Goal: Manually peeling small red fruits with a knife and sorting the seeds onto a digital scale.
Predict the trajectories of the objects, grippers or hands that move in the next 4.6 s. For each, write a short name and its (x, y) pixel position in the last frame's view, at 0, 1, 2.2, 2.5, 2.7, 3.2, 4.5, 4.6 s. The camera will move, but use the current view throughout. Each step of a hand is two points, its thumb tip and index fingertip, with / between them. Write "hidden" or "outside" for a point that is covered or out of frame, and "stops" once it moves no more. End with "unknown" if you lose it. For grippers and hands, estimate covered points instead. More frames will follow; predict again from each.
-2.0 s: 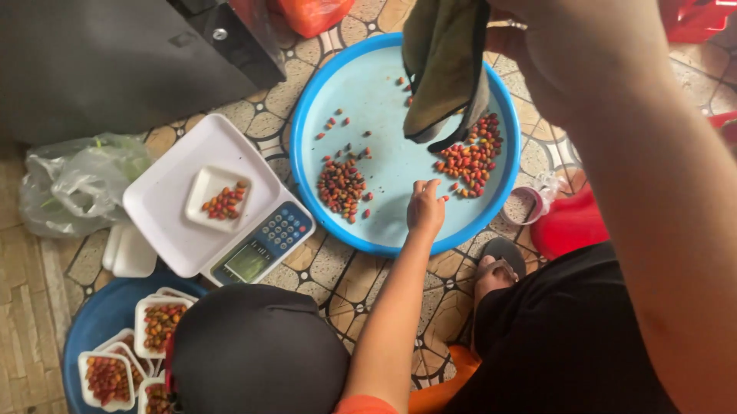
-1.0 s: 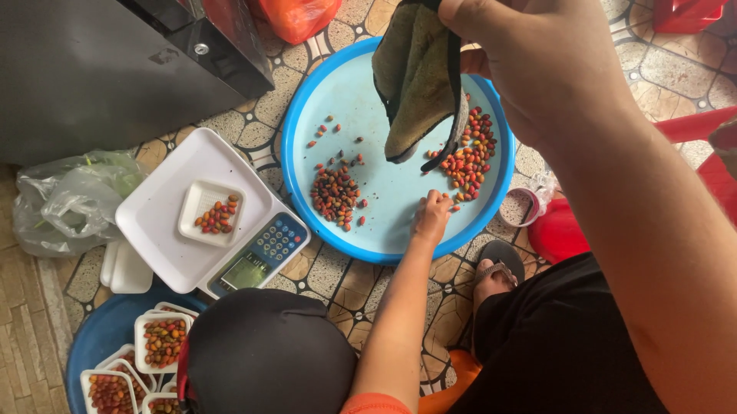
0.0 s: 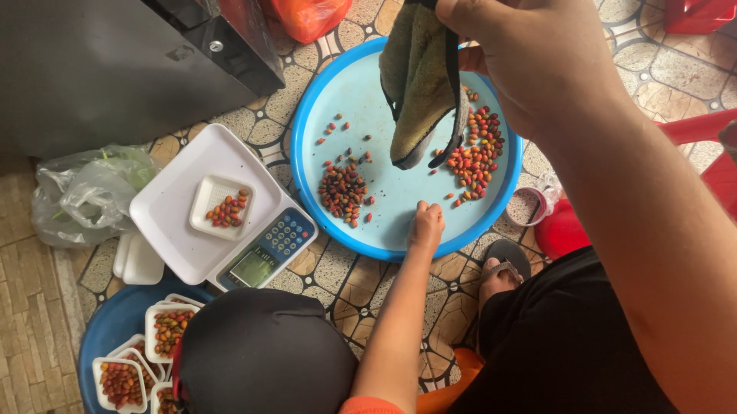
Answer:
olive-green and gray cloth with black trim: (421, 80) (406, 102) (378, 210) (401, 210) (391, 229) (366, 216) (368, 221) (371, 224)
handful of small red fruits: hidden (384, 212) (356, 197) (366, 192) hidden hidden hidden hidden
left hand: (438, 215)/(439, 215) (374, 195)/(390, 191) (348, 195)/(349, 183) (360, 198)/(359, 180) (361, 194)/(358, 179) (355, 192)/(355, 181) (353, 195)/(345, 177) (355, 195)/(348, 177)
right hand: (444, 9)/outside (424, 26)/outside (384, 172)/(388, 181) (393, 144)/(389, 163) (365, 188)/(369, 189) (350, 193)/(349, 187) (350, 185)/(345, 180) (354, 179)/(347, 174)

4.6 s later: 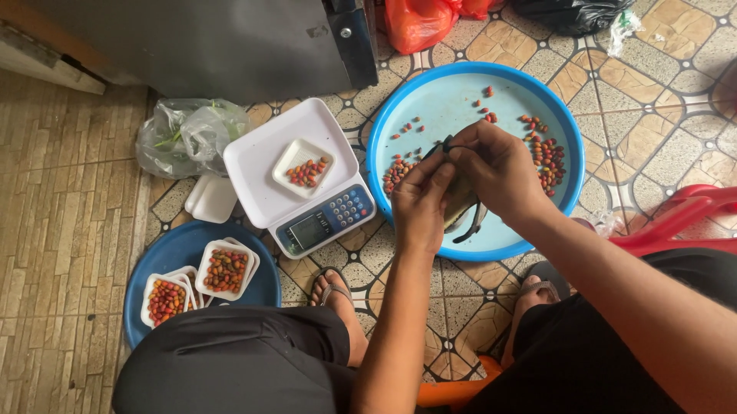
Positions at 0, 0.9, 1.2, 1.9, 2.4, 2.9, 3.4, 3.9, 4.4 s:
olive-green and gray cloth with black trim: (458, 193) (455, 178) (453, 191) (457, 188) (454, 175) (453, 171) (447, 171) (457, 169) (455, 189)
left hand: (453, 163)/(450, 147) (439, 160)/(435, 147) (439, 162)/(432, 151) (450, 161)/(445, 143) (429, 164)/(426, 153) (323, 191)/(328, 185) (359, 188)/(362, 190) (412, 159)/(418, 153) (426, 165)/(425, 144)
right hand: (453, 151)/(448, 145) (449, 141)/(448, 135) (445, 149)/(442, 143) (440, 147)/(441, 141) (451, 132)/(455, 126) (473, 125)/(479, 124) (471, 122)/(477, 123) (467, 126)/(470, 124) (452, 149)/(449, 140)

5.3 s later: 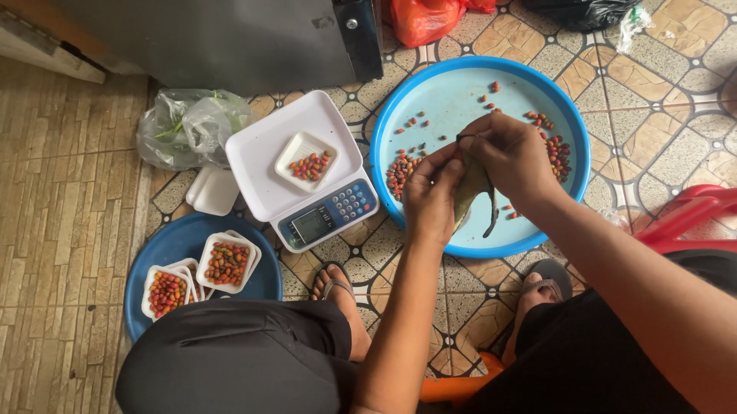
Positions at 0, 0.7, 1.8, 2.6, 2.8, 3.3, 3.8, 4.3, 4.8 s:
olive-green and gray cloth with black trim: (472, 184) (464, 193) (469, 186) (463, 183) (457, 194) (444, 199) (441, 196) (439, 191) (449, 181)
handful of small red fruits: hidden hidden (451, 156) (440, 153) (437, 152) (306, 180) hidden hidden hidden
left hand: (460, 162)/(455, 146) (440, 160)/(438, 146) (450, 159)/(448, 148) (443, 155)/(443, 149) (436, 152)/(436, 148) (307, 178)/(307, 180) (317, 186)/(318, 178) (334, 186)/(330, 179) (420, 159)/(422, 135)
right hand: (464, 143)/(457, 137) (450, 150)/(448, 145) (453, 146)/(451, 139) (444, 149)/(444, 142) (440, 160)/(440, 154) (442, 163)/(441, 162) (442, 161)/(440, 159) (440, 156)/(440, 155) (440, 142)/(440, 136)

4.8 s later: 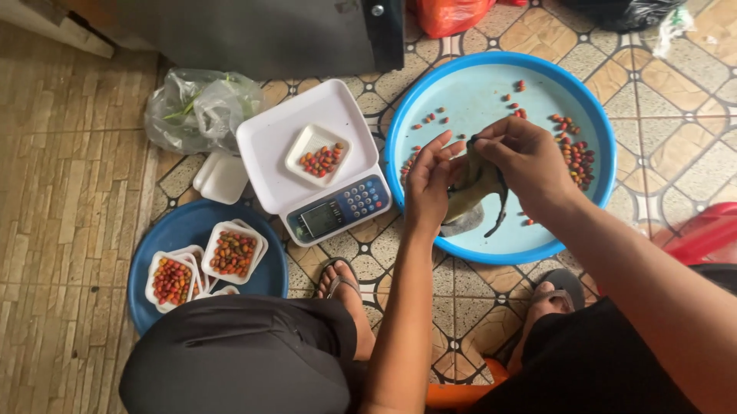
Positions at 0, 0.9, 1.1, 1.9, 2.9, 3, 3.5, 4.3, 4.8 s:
olive-green and gray cloth with black trim: (474, 186) (476, 198) (484, 203) (495, 194) (488, 197) (489, 199) (481, 202) (473, 195) (462, 200)
handful of small red fruits: hidden hidden hidden hidden hidden hidden hidden (455, 157) (317, 168)
left hand: (444, 160)/(448, 135) (460, 165)/(461, 156) (475, 171)/(477, 156) (474, 167)/(473, 155) (477, 170)/(472, 155) (479, 170)/(474, 156) (476, 168)/(467, 154) (465, 163)/(453, 152) (323, 171)/(318, 166)
right hand: (469, 144)/(469, 138) (466, 164)/(463, 154) (476, 159)/(474, 151) (479, 154)/(478, 148) (477, 156)/(473, 151) (476, 154)/(474, 149) (468, 158)/(467, 153) (470, 157)/(470, 153) (472, 164)/(473, 164)

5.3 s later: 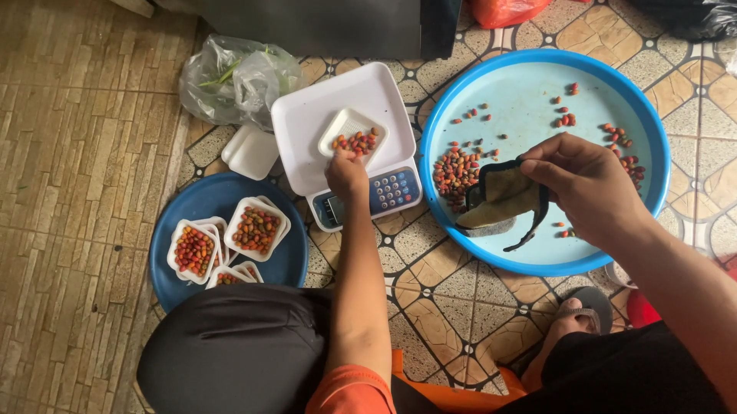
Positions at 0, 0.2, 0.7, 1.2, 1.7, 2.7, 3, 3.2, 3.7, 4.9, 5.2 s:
olive-green and gray cloth with black trim: (504, 198) (503, 197) (502, 195) (516, 186) (502, 216) (487, 221) (486, 219) (486, 219) (484, 219) (504, 219) (523, 252)
small white foam tray of red fruits: (351, 138) (351, 138) (356, 133) (312, 125) (334, 135) (322, 127) (323, 129) (326, 130) (337, 137) (339, 145) (339, 145)
left hand: (357, 158)/(353, 155) (342, 156)/(325, 153) (346, 155)/(343, 154) (301, 146)/(302, 145) (319, 152)/(316, 149) (312, 150)/(308, 145) (314, 151)/(309, 146) (316, 151)/(311, 146) (324, 155)/(319, 150) (249, 92)/(241, 78) (366, 68)/(364, 54)
right hand: (524, 166)/(527, 166) (525, 163)/(527, 164) (523, 161)/(526, 162) (546, 147)/(549, 146) (529, 194)/(519, 191) (437, 231)/(418, 205) (424, 225)/(412, 202) (423, 223)/(410, 202) (429, 228)/(423, 204) (528, 233)/(542, 199) (585, 296)/(570, 288)

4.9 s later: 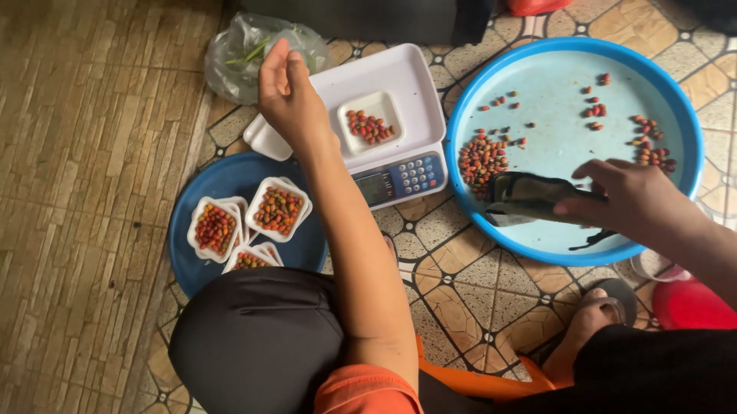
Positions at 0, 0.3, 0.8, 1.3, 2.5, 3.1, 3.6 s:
olive-green and gray cloth with black trim: (536, 199) (553, 233) (562, 252) (564, 272) (570, 266) (573, 248) (565, 232)
handful of small red fruits: hidden hidden hidden (599, 188) (601, 193) (587, 173) (592, 162)
left hand: (293, 57)/(285, 43) (410, 38)/(408, 24) (567, 149)/(574, 146) (580, 188)/(594, 185) (580, 198)/(596, 195) (593, 183)/(596, 180) (598, 153)/(600, 152)
right hand: (561, 213)/(576, 179) (617, 276)/(601, 268) (589, 330)/(580, 330) (582, 346)/(580, 341) (577, 316)/(565, 322) (578, 304)/(569, 313) (585, 267)/(576, 273)

